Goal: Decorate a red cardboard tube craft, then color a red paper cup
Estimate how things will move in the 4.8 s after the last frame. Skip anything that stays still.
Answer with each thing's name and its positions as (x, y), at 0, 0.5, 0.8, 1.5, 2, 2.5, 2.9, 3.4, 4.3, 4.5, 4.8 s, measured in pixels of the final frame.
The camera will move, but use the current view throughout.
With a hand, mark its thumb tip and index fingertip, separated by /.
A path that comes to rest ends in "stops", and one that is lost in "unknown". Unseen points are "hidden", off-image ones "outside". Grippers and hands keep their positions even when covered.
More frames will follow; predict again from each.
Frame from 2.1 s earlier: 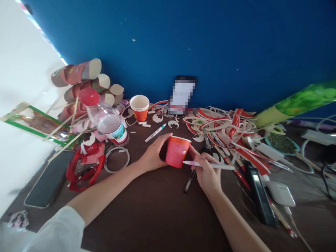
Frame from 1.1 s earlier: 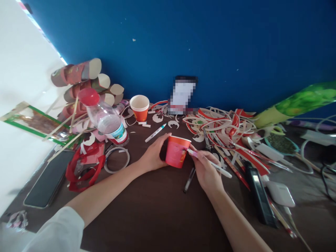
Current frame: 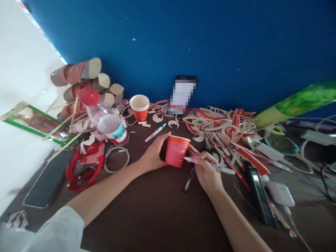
white marker with pink tip: (210, 165) (213, 160) (212, 169) (212, 170) (211, 170) (210, 170) (211, 173) (195, 178) (190, 177) stops
right hand: (193, 156)/(197, 161) (236, 152)/(202, 154) (199, 156)/(198, 153) (195, 158)/(196, 158) (195, 159)/(195, 160) (196, 160)/(194, 159) (212, 163)/(193, 157) (182, 165)/(182, 158) (178, 165)/(177, 159) stops

